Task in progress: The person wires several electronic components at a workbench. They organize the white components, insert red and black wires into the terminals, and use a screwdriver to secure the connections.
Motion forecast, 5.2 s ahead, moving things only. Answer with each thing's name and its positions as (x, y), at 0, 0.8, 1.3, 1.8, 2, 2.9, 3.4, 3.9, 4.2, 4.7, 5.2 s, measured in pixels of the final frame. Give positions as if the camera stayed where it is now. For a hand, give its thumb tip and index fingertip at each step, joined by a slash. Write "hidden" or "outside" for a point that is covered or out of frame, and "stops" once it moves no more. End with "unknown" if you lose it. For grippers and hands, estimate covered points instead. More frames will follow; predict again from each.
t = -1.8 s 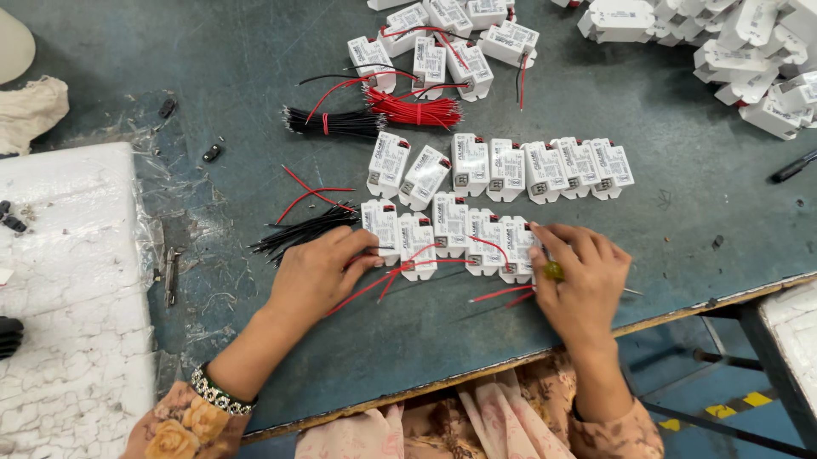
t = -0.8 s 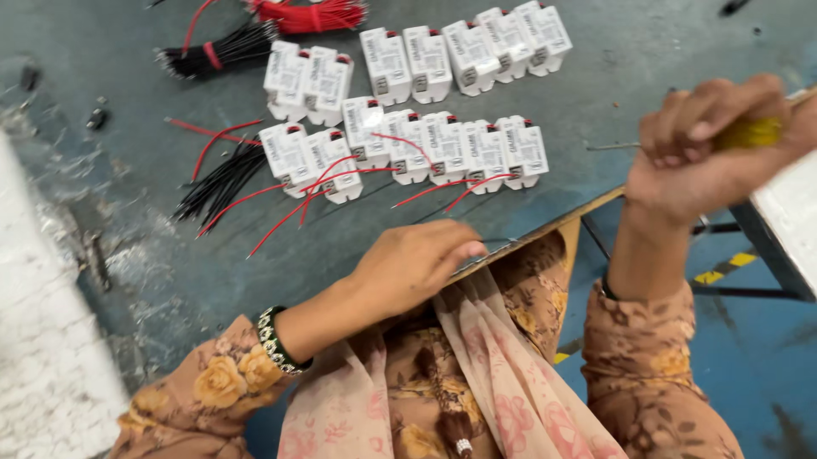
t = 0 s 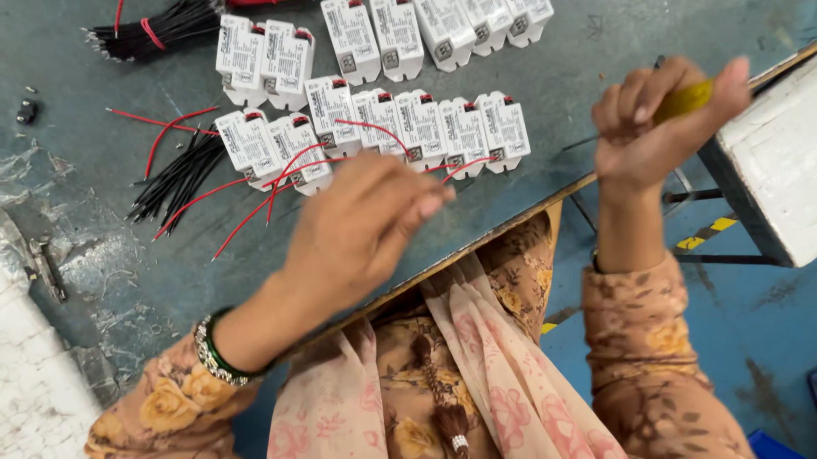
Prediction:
yellow-handled screwdriver: (657, 111) (538, 149) (535, 164) (611, 139) (597, 133) (569, 146) (569, 153) (553, 163) (547, 162) (618, 135) (639, 149)
white LED driver with red lead: (504, 130) (504, 133) (491, 148) stops
white LED driver with red lead: (463, 136) (466, 138) (445, 117) stops
short black wire: hidden hidden (447, 136) (457, 176) (452, 177) (450, 179) (450, 179) (455, 184) (450, 190) (441, 199) (441, 199)
bunch of loose black wires: (181, 177) (181, 177) (181, 177) (181, 177) (181, 177) (181, 177) (181, 177) (181, 177) (181, 177) (181, 177) (173, 192)
left hand: (436, 208)/(438, 197) (441, 173)/(431, 169) (435, 152)/(441, 136) (455, 182)/(448, 174) (450, 180)/(439, 175) (444, 184)/(431, 179) (446, 185)/(433, 179) (451, 191)/(434, 187) (452, 189)/(437, 183) (379, 230)/(373, 192) (195, 191)/(162, 168)
right hand: (760, 89)/(651, 131) (490, 167)/(508, 96) (494, 183)/(517, 112) (749, 109)/(631, 141) (735, 110)/(616, 129) (664, 114)/(580, 161) (665, 118)/(583, 170) (625, 132)/(562, 182) (616, 132)/(558, 175) (700, 91)/(650, 132) (706, 122)/(626, 174)

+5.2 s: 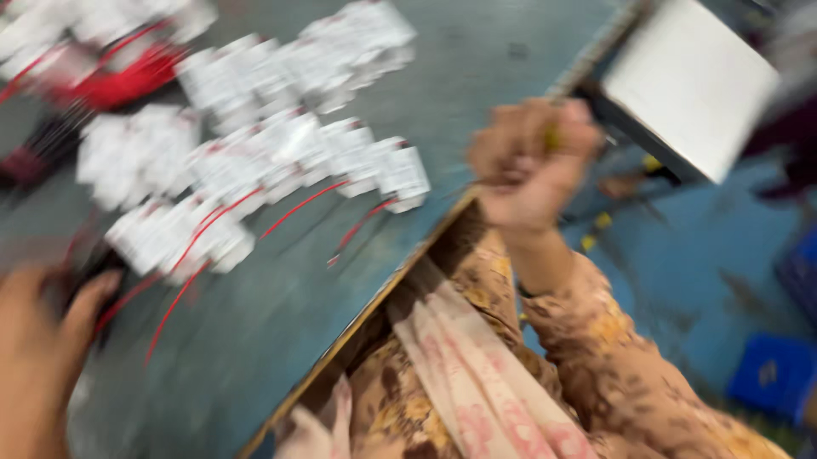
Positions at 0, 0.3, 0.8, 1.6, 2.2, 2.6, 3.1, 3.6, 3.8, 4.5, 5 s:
yellow-handled screwdriver: (536, 147) (517, 153) (550, 142) (530, 139) (552, 124) (513, 110) (457, 100) (418, 122) (405, 137) (389, 128) (540, 31)
bunch of loose black wires: (87, 283) (72, 276) (33, 268) outside (279, 170) (289, 165) (286, 162) (283, 168) (284, 168) (272, 158) (201, 174)
left hand: (111, 276)/(67, 262) (95, 287)/(65, 287) (38, 284)/(8, 288) outside (320, 182)/(307, 177) (316, 176)/(299, 169) (313, 177)/(296, 172) (312, 182)/(293, 178) (311, 182)/(291, 179) (305, 164)/(279, 161) (246, 178)/(234, 169)
right hand: (585, 114)/(532, 171) (562, 110)/(515, 170) (608, 107)/(549, 164) (612, 86)/(565, 134) (633, 76)/(569, 126) (605, 58)/(523, 121) (532, 34)/(470, 114) (481, 62)/(441, 133) (452, 89)/(425, 146) (429, 84)/(397, 138) outside/(531, 45)

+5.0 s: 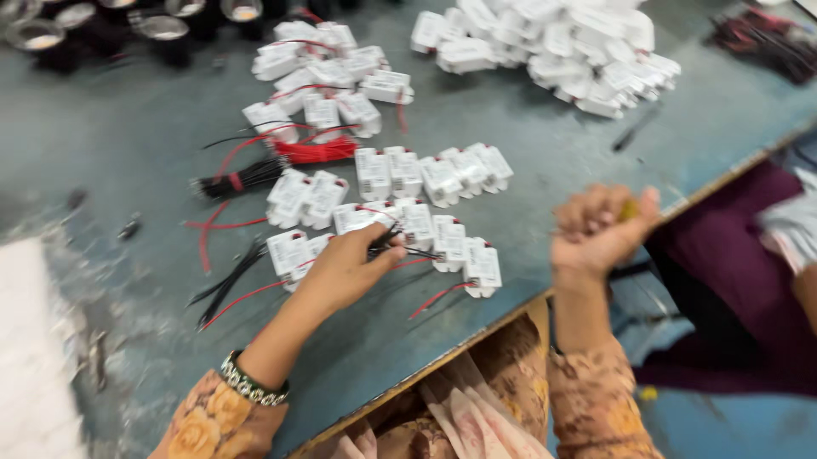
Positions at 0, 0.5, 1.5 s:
yellow-handled screwdriver: (613, 215) (606, 203) (483, 234)
bunch of loose black wires: (382, 242) (376, 273) (235, 273)
short black wire: hidden (417, 305) (395, 272)
left hand: (401, 254)/(389, 250) (394, 288)/(399, 291) (193, 264)/(224, 256)
right hand: (656, 192)/(607, 223) (640, 180)/(609, 215) (432, 237)/(432, 239)

